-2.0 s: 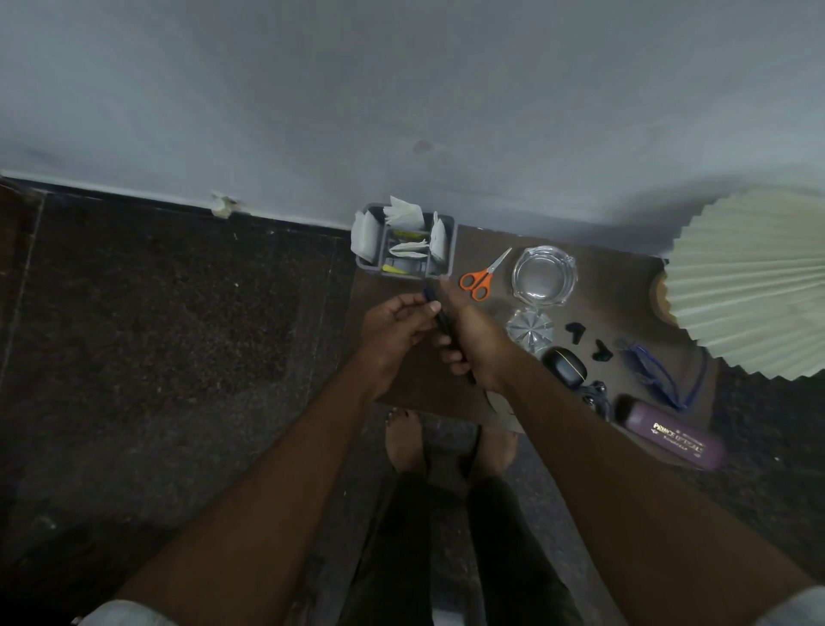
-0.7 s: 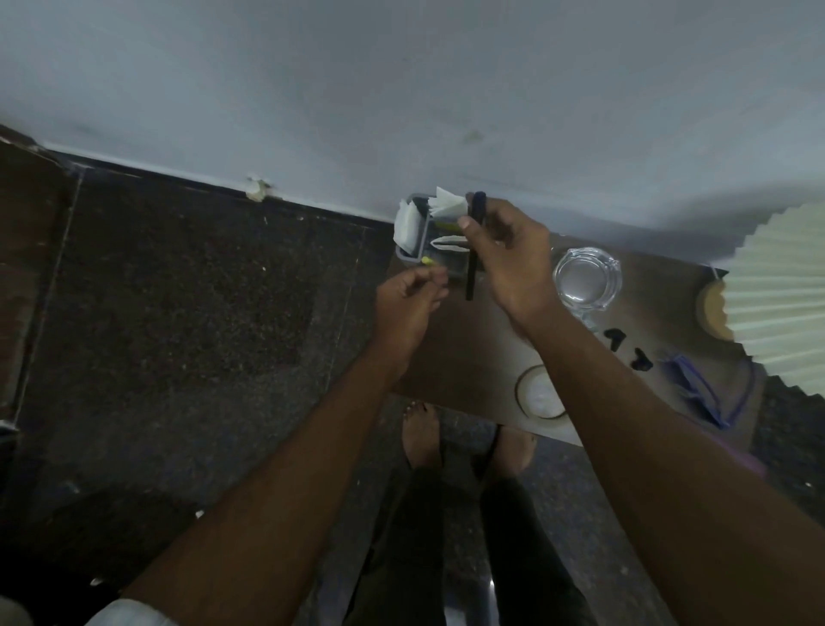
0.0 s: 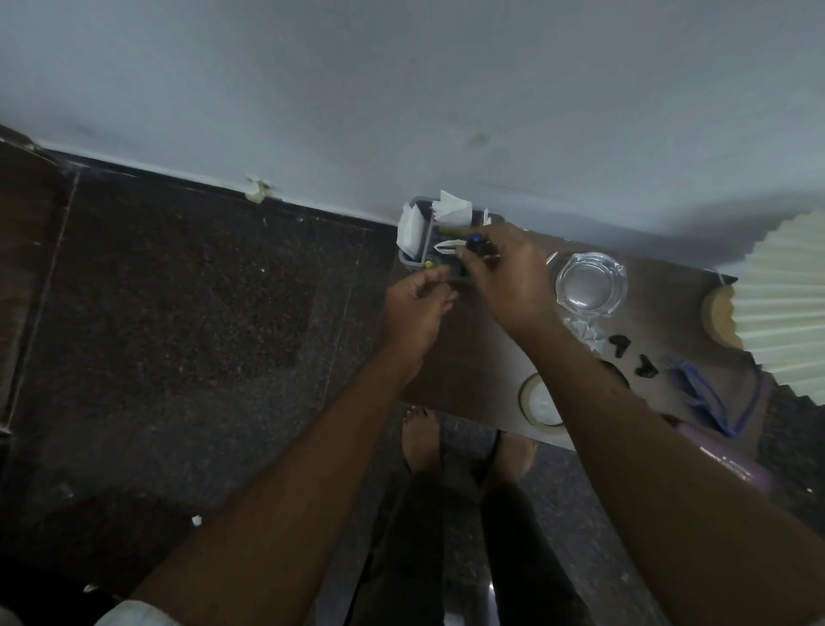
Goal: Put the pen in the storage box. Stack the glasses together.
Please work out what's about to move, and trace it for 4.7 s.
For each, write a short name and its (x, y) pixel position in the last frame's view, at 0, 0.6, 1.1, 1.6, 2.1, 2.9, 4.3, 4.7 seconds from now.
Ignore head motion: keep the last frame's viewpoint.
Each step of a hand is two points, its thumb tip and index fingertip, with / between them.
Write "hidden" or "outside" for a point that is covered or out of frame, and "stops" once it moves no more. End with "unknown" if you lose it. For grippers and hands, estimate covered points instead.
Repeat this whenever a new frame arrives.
clear drinking glass: (583, 334) (583, 334) (583, 334) (583, 334) (583, 334) (579, 340) (655, 276) (628, 278)
left hand: (443, 291)/(447, 274) (450, 291)/(454, 280) (481, 302)/(487, 293) (538, 326)/(543, 317) (536, 334)/(544, 330) (576, 314)/(577, 330) (637, 275)/(644, 248) (616, 265)/(627, 253)
right hand: (463, 250)/(468, 240) (473, 263)/(478, 224) (501, 272)/(512, 242) (623, 282)/(623, 274) (646, 318)/(625, 324) (596, 309)/(570, 324) (625, 301)/(671, 255) (665, 270)/(645, 256)

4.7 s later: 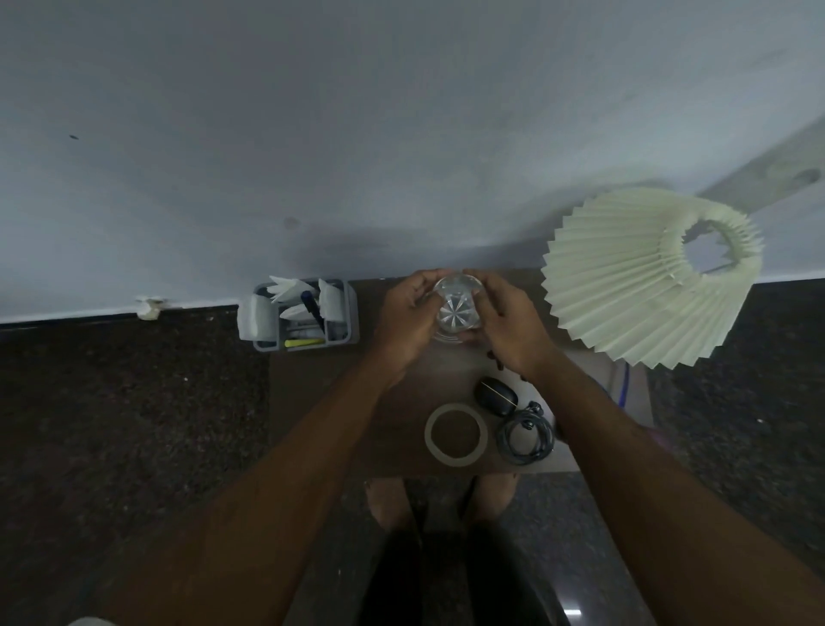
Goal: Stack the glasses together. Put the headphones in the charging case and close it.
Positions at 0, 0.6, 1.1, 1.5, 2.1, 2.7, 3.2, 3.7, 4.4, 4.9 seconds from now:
left hand: (437, 298)/(447, 282) (435, 298)/(445, 283) (424, 277)/(447, 290) (413, 285)/(450, 294) (407, 321)/(422, 321) (472, 381)/(480, 373) (465, 409)/(468, 389) (488, 405)/(491, 383) (494, 393)/(490, 370) (493, 398)/(488, 367)
right hand: (479, 289)/(465, 280) (471, 291)/(459, 283) (496, 270)/(463, 283) (491, 275)/(451, 293) (498, 312)/(473, 310) (553, 376)/(542, 363) (551, 411)/(555, 393) (498, 414)/(500, 383) (501, 402)/(500, 367) (511, 373)/(509, 363)

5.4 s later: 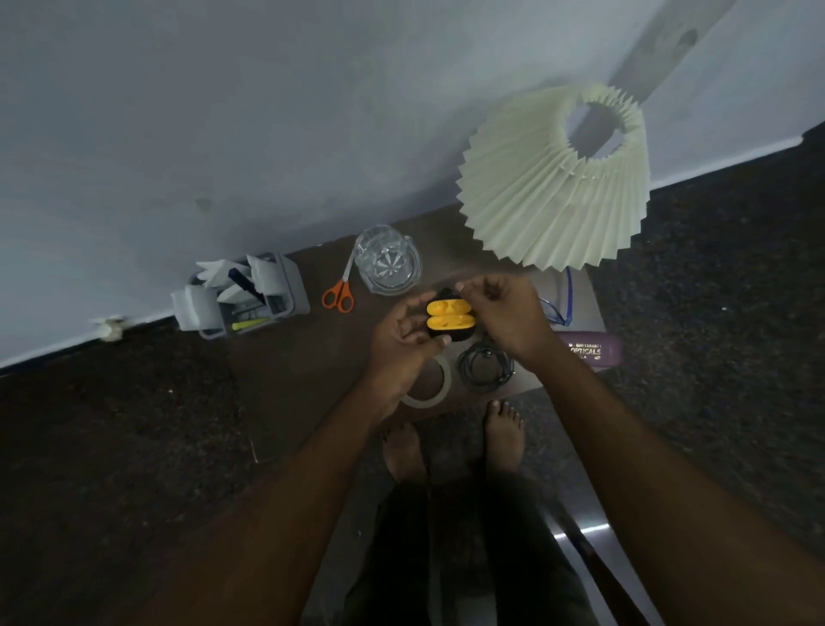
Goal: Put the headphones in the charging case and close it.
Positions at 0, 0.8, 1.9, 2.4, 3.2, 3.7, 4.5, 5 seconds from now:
black earbud charging case with yellow interior: (450, 316) (418, 332) (433, 335) (436, 328) (436, 324) (441, 325) (428, 332) (421, 336)
black earbud: (479, 303) (479, 303) (469, 298) (471, 300) (459, 319) (457, 329) (439, 336) (433, 339)
left hand: (447, 344)/(433, 302) (420, 359)/(402, 321) (428, 362)/(417, 322) (433, 353)/(419, 314) (433, 354)/(420, 316) (440, 354)/(427, 317) (423, 359)/(408, 322) (417, 363)/(402, 328)
right hand: (460, 287)/(456, 293) (496, 301)/(489, 295) (474, 303)/(468, 301) (478, 295)/(474, 288) (455, 334)/(462, 317) (450, 334)/(462, 326) (470, 295)/(463, 292) (447, 300)/(451, 284)

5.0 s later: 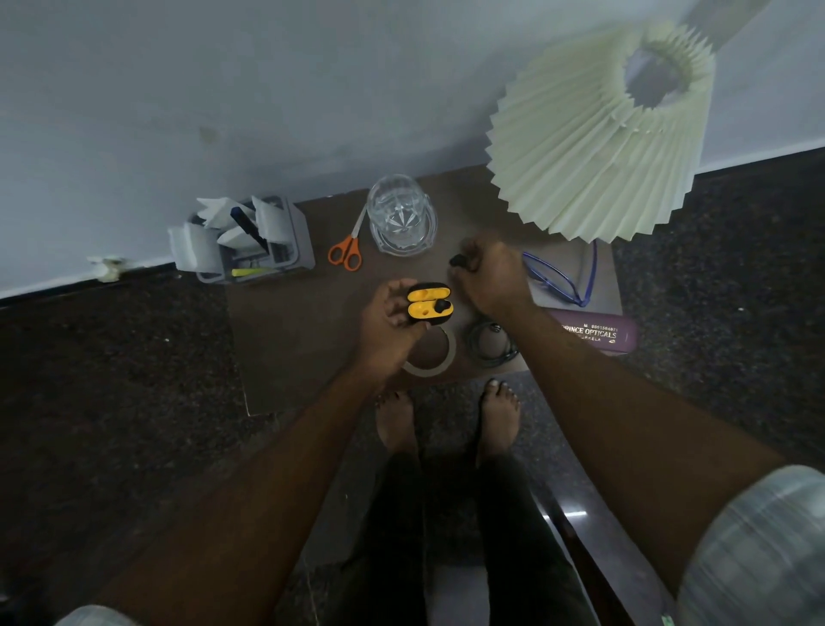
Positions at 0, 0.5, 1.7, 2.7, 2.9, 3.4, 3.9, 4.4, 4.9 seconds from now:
black earbud charging case with yellow interior: (429, 303) (429, 296) (438, 285) (438, 285) (438, 288) (449, 287) (455, 291) (453, 294) (463, 267)
black earbud: (442, 306) (440, 299) hidden hidden hidden (462, 293) (468, 297) hidden hidden
black earbud: (460, 262) (459, 250) (442, 283) (428, 297) (431, 297) (438, 295) (445, 297) hidden hidden
left hand: (423, 330)/(410, 292) (421, 322)/(411, 284) (440, 310)/(426, 271) (430, 316)/(421, 278) (436, 317)/(423, 277) (444, 318)/(433, 273) (450, 321)/(442, 274) (447, 310)/(439, 282) (454, 284)/(451, 265)
right hand: (460, 266)/(467, 251) (458, 258)/(463, 250) (442, 295)/(441, 275) (437, 302)/(435, 287) (450, 280)/(447, 274) (487, 254)/(478, 264) (472, 270)/(460, 277) (470, 284)/(462, 280) (474, 272)/(481, 262)

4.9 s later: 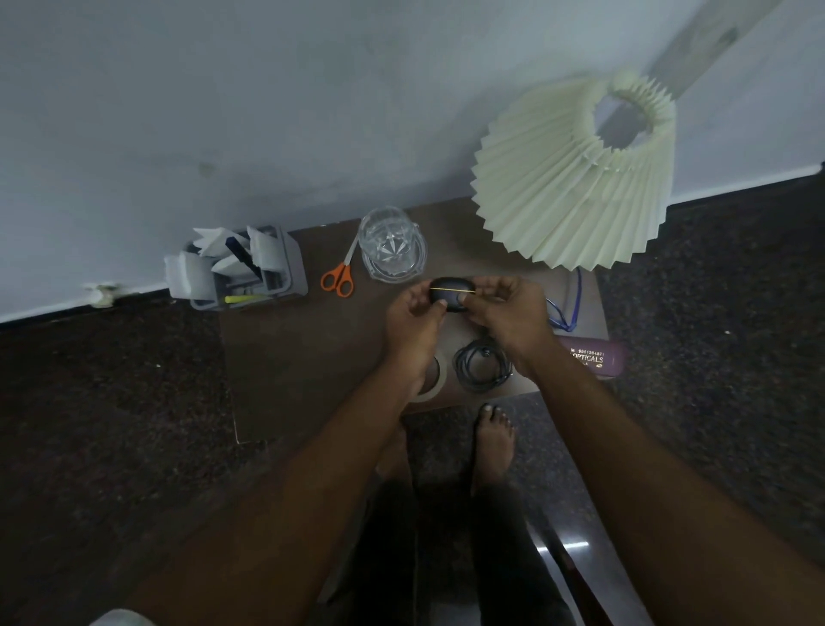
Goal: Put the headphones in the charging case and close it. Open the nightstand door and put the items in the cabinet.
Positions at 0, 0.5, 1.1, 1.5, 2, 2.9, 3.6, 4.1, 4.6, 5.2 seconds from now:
black earbud charging case with yellow interior: (452, 293) (467, 253) (461, 245) stops
dark brown cabinet door: hidden hidden hidden hidden hidden (340, 409) (340, 409) (340, 409) (348, 413) (357, 434)
dark brown cabinet door: hidden hidden hidden hidden hidden (511, 381) (511, 381) (511, 381) (505, 390) (509, 407)
left hand: (443, 309)/(440, 291) (462, 285)/(459, 259) (464, 277)/(460, 247) (465, 280)/(455, 248) (456, 342)/(458, 316) (398, 456)/(401, 446) (400, 413)/(405, 405) (397, 433)/(391, 415) (414, 430)/(411, 417) (422, 449)/(395, 439)
right hand: (462, 298)/(469, 288) (477, 265)/(480, 261) (473, 260)/(474, 272) (482, 269)/(476, 268) (477, 324)/(472, 296) (460, 439)/(457, 445) (445, 406)/(443, 415) (444, 420)/(445, 431) (443, 420)/(442, 417) (441, 438)/(471, 412)

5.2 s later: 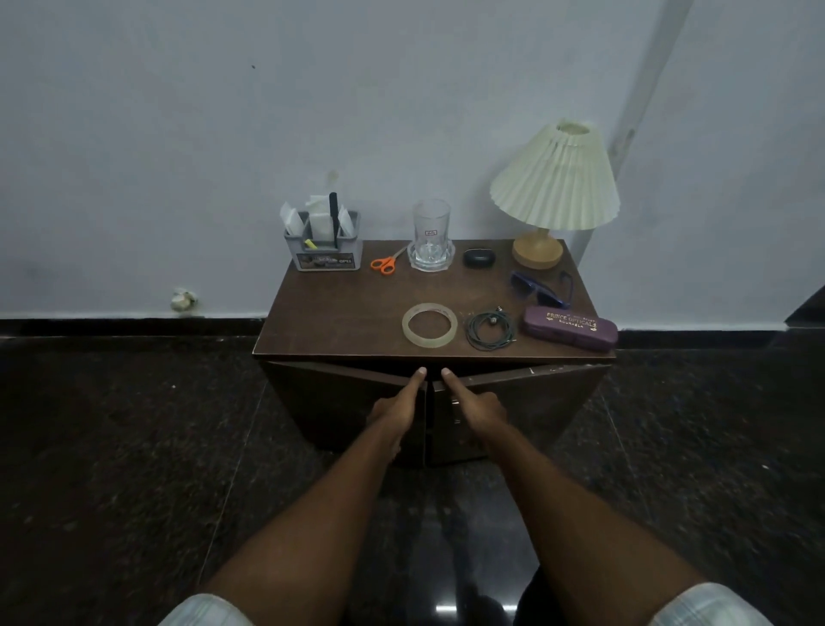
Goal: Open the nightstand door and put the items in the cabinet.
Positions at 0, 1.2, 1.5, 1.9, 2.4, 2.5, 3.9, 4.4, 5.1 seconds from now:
dark brown cabinet door: (352, 413) (285, 456) (270, 457) (268, 442) (264, 445) (261, 446) (261, 405) stops
dark brown cabinet door: (513, 413) (574, 447) (587, 443) (606, 448) (614, 451) (614, 450) (609, 412) stops
orange-handled scissors: (388, 262) (388, 262) (388, 262) (388, 262) (388, 262) (388, 262) (388, 262) (388, 260) (369, 315)
left hand: (423, 367)/(392, 405) (293, 540)/(288, 527) (260, 550)/(255, 534) (249, 548)/(234, 533) (219, 559)/(205, 533) (225, 559)/(204, 534) (349, 368)/(349, 347) (368, 291)/(367, 277) (354, 327)/(352, 316)
right hand: (443, 368)/(473, 401) (541, 520)/(542, 529) (571, 523)/(585, 515) (603, 544)/(633, 523) (605, 558)/(637, 508) (605, 553)/(632, 509) (419, 358)/(422, 333) (375, 286)/(382, 261) (351, 349)/(353, 328)

